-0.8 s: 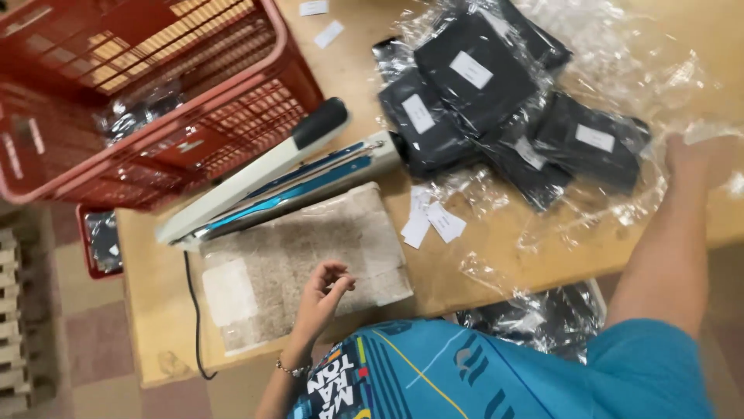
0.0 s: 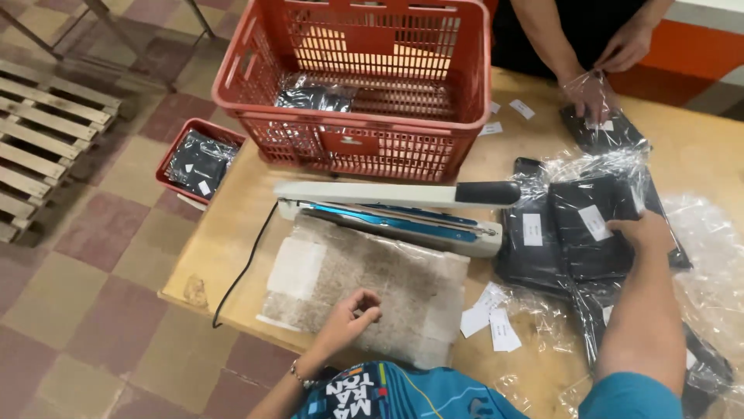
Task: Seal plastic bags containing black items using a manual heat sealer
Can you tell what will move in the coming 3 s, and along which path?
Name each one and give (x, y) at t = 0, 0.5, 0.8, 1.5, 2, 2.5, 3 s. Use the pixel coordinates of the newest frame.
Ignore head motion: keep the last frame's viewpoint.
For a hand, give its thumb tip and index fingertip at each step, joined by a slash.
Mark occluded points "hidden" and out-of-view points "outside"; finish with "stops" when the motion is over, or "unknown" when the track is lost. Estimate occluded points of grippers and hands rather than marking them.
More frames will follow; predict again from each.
black item in clear plastic bag with white label: (594, 226) (573, 288) (373, 311) (351, 290) (362, 279) (370, 279) (370, 274)
left hand: (378, 311)/(379, 305) (421, 319)/(419, 273) (367, 282)/(368, 268) (344, 228)/(342, 232) (342, 217)/(331, 219) (377, 187)/(367, 191) (366, 200)/(358, 204)
right hand: (605, 224)/(628, 222) (586, 311)/(628, 312) (407, 333)/(426, 306) (420, 242)/(421, 240) (431, 225)/(433, 226) (437, 228)/(443, 240) (442, 211)/(445, 202)

